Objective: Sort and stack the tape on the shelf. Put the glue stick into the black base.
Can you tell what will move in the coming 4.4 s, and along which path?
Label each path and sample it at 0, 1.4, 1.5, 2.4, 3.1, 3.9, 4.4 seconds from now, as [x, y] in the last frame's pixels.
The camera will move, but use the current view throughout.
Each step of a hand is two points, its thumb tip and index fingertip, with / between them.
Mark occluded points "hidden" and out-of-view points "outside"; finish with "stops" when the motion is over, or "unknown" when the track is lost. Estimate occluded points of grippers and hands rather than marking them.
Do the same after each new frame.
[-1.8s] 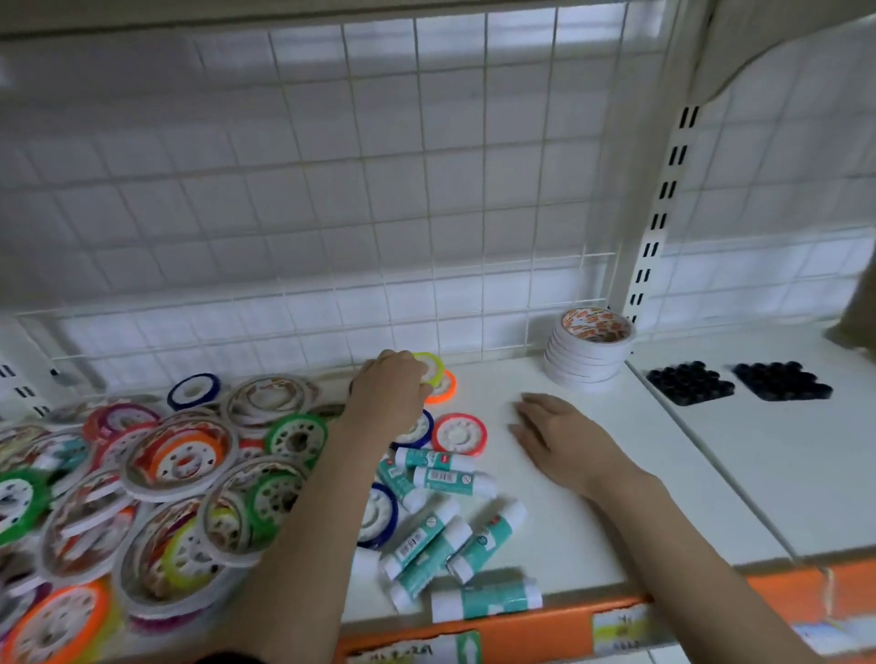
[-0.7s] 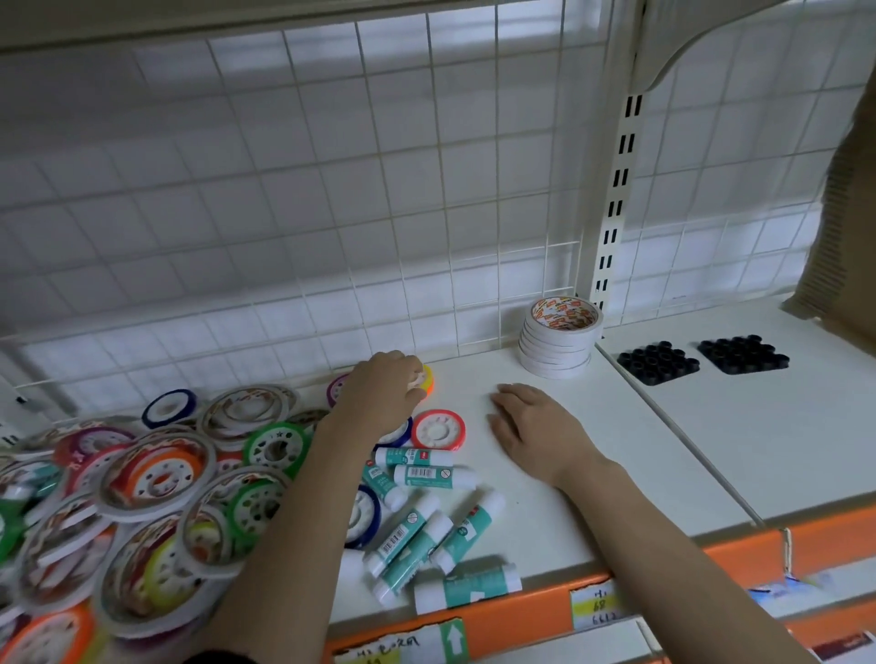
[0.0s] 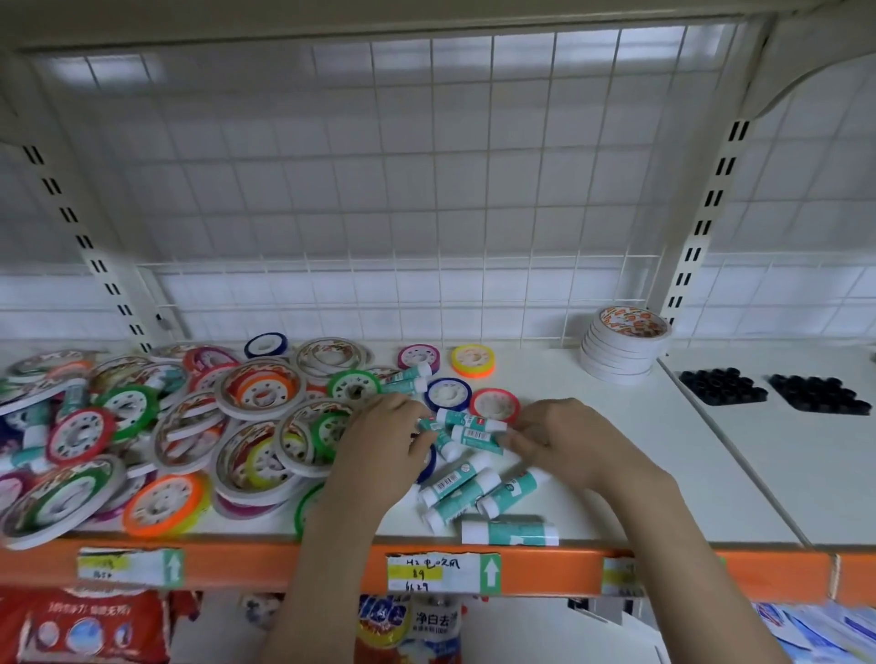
green and white glue stick: [472, 422] [566, 389] [591, 387] [738, 371] [718, 359] [724, 354] [726, 351]
green and white glue stick: [479, 440] [666, 407] [688, 402] [847, 350] [771, 350] [747, 353] [748, 357]
left hand: [432, 418]/[428, 405] [568, 386]/[574, 356] [596, 388]/[595, 359] [742, 375]/[742, 343] [718, 365]/[723, 335] [730, 355]/[728, 328] [737, 336]/[728, 311]
right hand: [502, 432]/[510, 435] [678, 400]/[666, 353] [705, 396]/[688, 350] [868, 328]/[840, 299] [789, 330]/[770, 327] [759, 330]/[737, 323] [760, 333]/[746, 332]

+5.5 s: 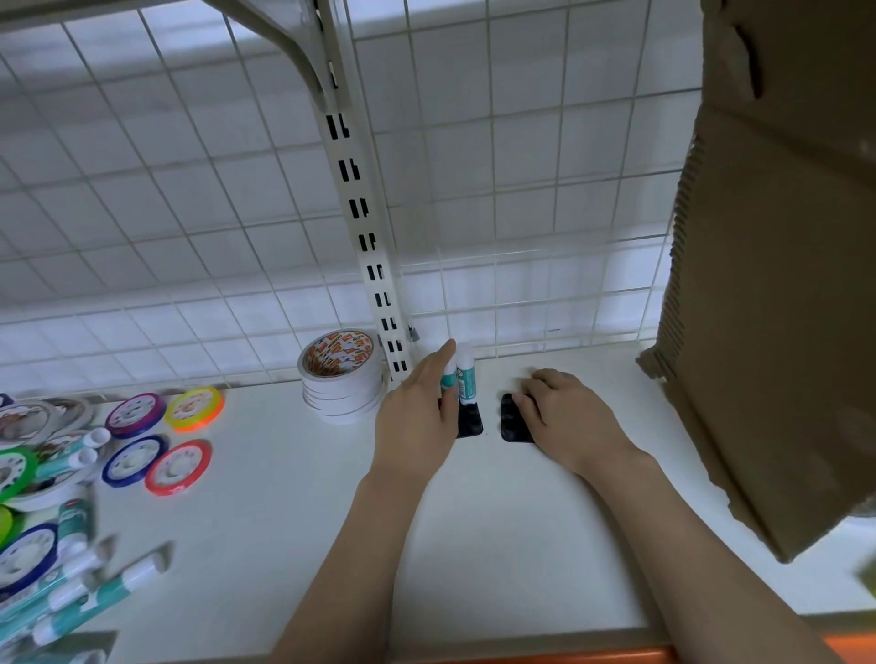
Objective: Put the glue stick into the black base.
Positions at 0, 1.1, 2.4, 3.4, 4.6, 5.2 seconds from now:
green and white glue stick: [33, 612] [33, 612] [33, 612] [96, 505] [403, 375] [408, 379]
green and white glue stick: [99, 600] [99, 600] [119, 582] [215, 500] [482, 394] [458, 368]
left hand: [447, 385]/[448, 334] [394, 464]/[388, 421] [2, 582]/[6, 576] [98, 506]/[103, 462] [399, 381]/[403, 351] [408, 379]/[401, 355]
right hand: [519, 387]/[519, 383] [471, 436]/[474, 416] [131, 577]/[158, 549] [227, 498]/[228, 454] [484, 383]/[478, 364] [457, 354]/[452, 331]

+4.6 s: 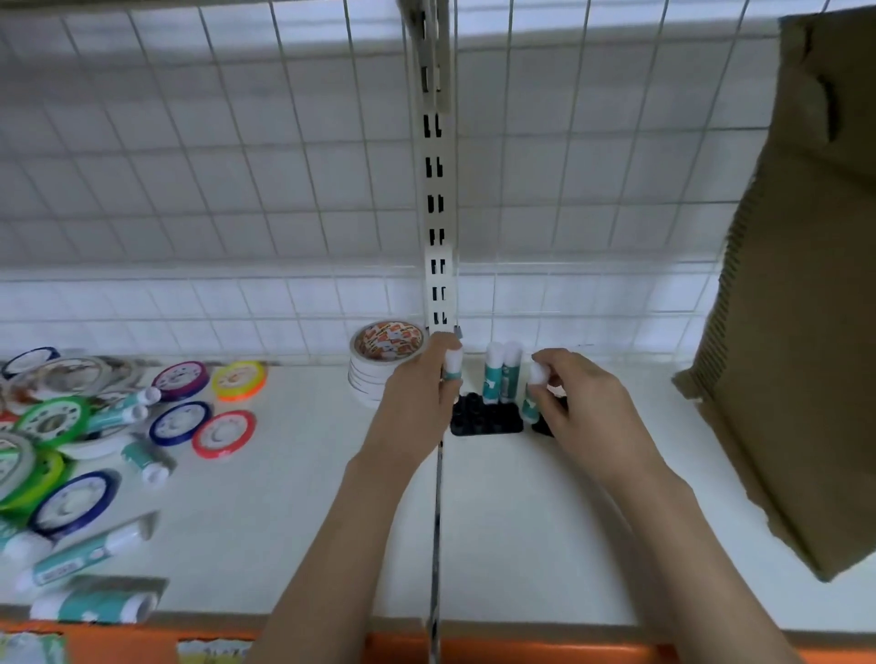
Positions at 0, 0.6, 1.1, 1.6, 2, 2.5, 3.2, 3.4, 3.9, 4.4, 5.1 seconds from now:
red tape roll: [223, 433] [223, 433] [223, 433] [223, 433] [223, 433] [223, 433] [223, 433] [223, 433] [223, 433] [223, 433] [235, 446]
green and white glue stick: [534, 392] [514, 363] [478, 339] [471, 369] [470, 377] [466, 374] stops
black plastic base: [486, 415] [486, 415] [486, 415] [486, 418] [484, 419] [472, 416] [460, 410] stops
left hand: [452, 371]/[459, 344] [456, 373]/[451, 349] [442, 379]/[458, 338] [436, 391]/[445, 361] [408, 427]/[410, 410] [393, 452]/[392, 453] [393, 438]/[395, 427] [390, 436]/[391, 410] [191, 491]/[202, 464] [65, 485]/[90, 467] [133, 422]/[123, 435]
right hand: [537, 381]/[531, 363] [515, 350]/[510, 329] [475, 323]/[470, 297] [471, 352]/[467, 335] [473, 361]/[468, 342] [480, 365]/[469, 347] [489, 375]/[475, 338] [466, 389]/[460, 356] [301, 493]/[316, 481] [205, 467]/[227, 446] [217, 459]/[240, 439]

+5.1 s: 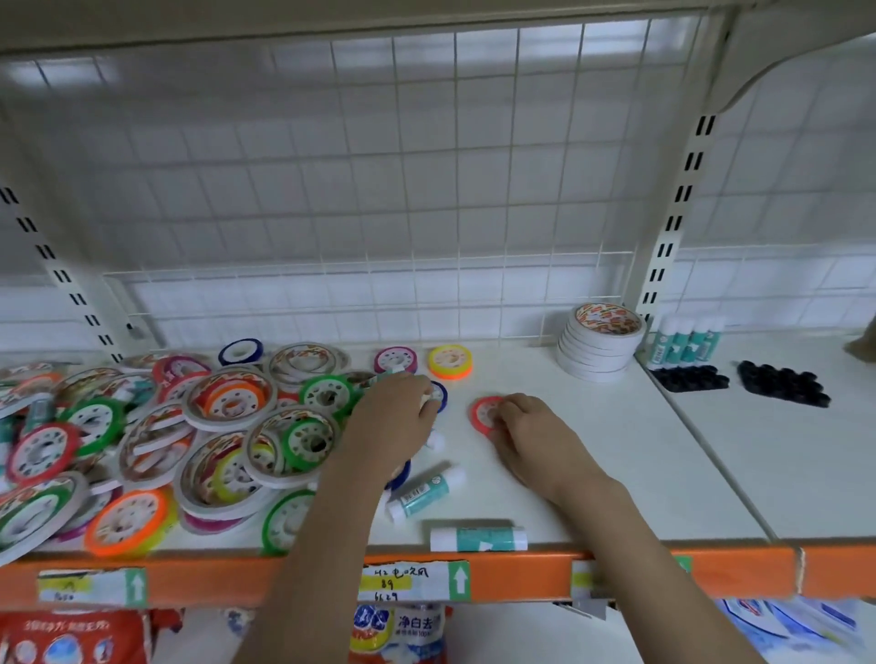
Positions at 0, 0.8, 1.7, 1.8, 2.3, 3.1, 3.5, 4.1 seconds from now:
red tape roll: [490, 415] [529, 409] [448, 351] [446, 352] [443, 356] [458, 359] stops
blue tape roll: [433, 397] [435, 395] [356, 368] [355, 371] [378, 367] [450, 342] stops
left hand: [431, 390]/[419, 403] [433, 397]/[433, 391] [367, 381]/[360, 379] [364, 384]/[358, 382] [390, 379]/[382, 380] [453, 342]/[456, 335] [463, 346]/[460, 344] [453, 390]/[452, 373]
right hand: [494, 423]/[493, 408] [537, 421]/[534, 408] [447, 354]/[453, 345] [447, 355]/[450, 346] [443, 364]/[446, 352] [506, 395]/[513, 383] [512, 406]/[519, 410] [515, 397]/[513, 383]

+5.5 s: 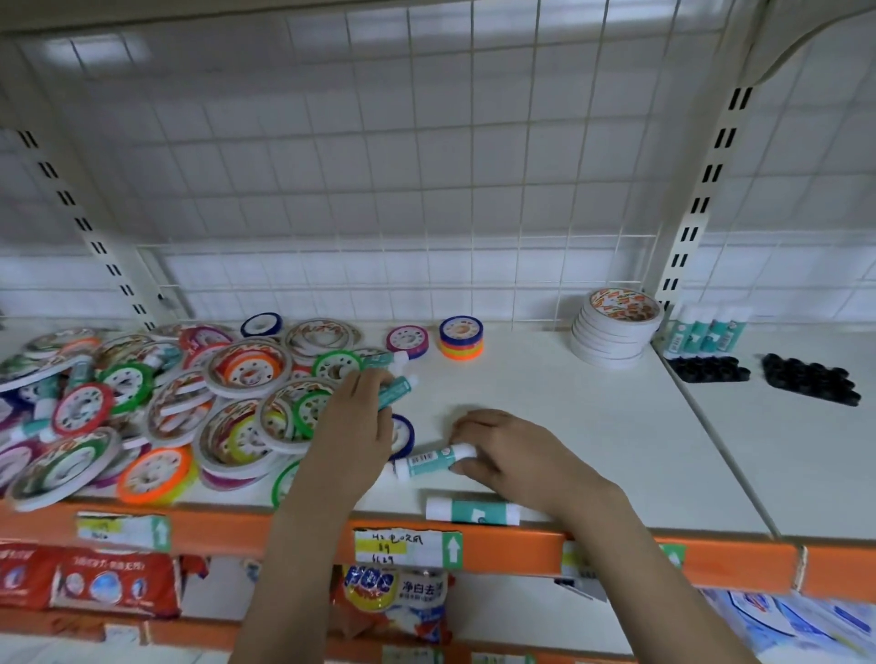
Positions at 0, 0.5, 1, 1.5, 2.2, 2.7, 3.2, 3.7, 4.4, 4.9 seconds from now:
green and white glue stick: [394, 390] [544, 408] [638, 394] [650, 393] [648, 398] [651, 399] [652, 399] [727, 337] stops
green and white glue stick: [435, 460] [665, 419] [798, 358] [756, 330] [742, 336] stops
black plastic base: [810, 379] [810, 379] [810, 379] [810, 379] [810, 379] [810, 379] [810, 379] [787, 374] stops
left hand: [384, 399]/[390, 372] [553, 409]/[549, 397] [656, 384]/[637, 338] [666, 396]/[658, 353] [659, 412]/[655, 362] [663, 413]/[660, 359] [661, 409]/[659, 357] [735, 334]/[737, 301] [722, 343]/[713, 302] [719, 342]/[728, 294]
right hand: [449, 455]/[445, 435] [672, 421]/[666, 408] [798, 348]/[785, 320] [763, 308]/[757, 304] [757, 311]/[750, 309] [763, 317]/[754, 314] [761, 320]/[757, 319] [808, 356]/[799, 344] [811, 374]/[789, 358] [797, 384]/[788, 376]

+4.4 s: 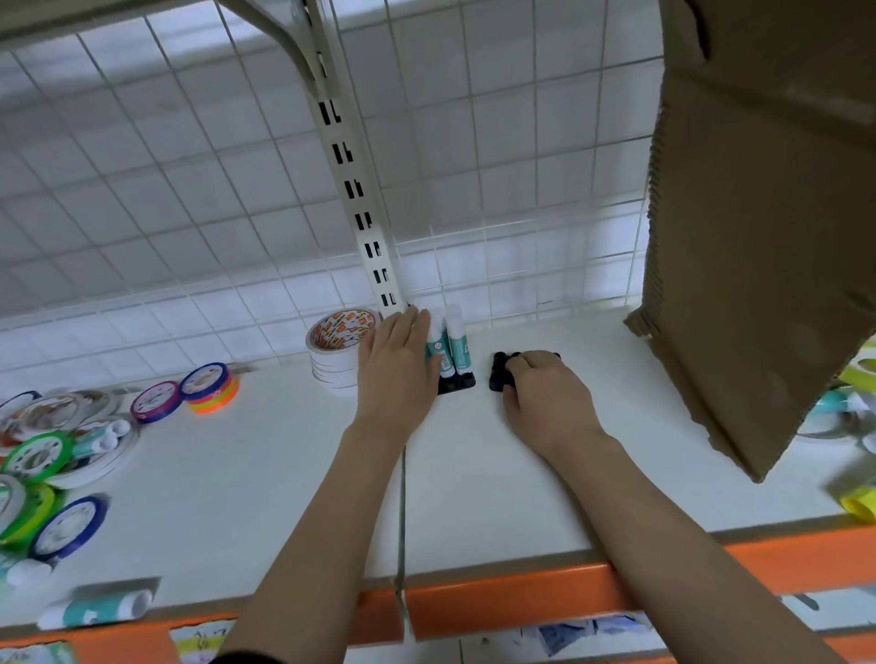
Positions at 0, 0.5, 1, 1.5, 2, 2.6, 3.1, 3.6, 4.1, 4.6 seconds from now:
green and white glue stick: [18, 570] [18, 570] [18, 570] [18, 570] [18, 570] [53, 531] [69, 550] [85, 515] [194, 464] [303, 406]
green and white glue stick: [94, 609] [94, 609] [94, 609] [94, 609] [94, 609] [108, 601] [142, 549] [181, 515] [315, 463] [422, 398]
left hand: [433, 354]/[422, 313] [427, 354]/[431, 302] [434, 356]/[424, 296] [346, 442]/[353, 412] [82, 528]/[98, 517] [3, 539]/[30, 509] [3, 554]/[41, 510] [37, 525]/[68, 491] [164, 470]/[181, 432] [290, 417]/[302, 380]
right hand: [512, 373]/[507, 356] [509, 384]/[509, 375] [504, 385]/[502, 378] [410, 439]/[415, 432] [191, 505]/[202, 470] [50, 596]/[100, 547] [99, 557]/[130, 544] [140, 528]/[157, 504] [291, 471]/[295, 426] [423, 416]/[399, 383]

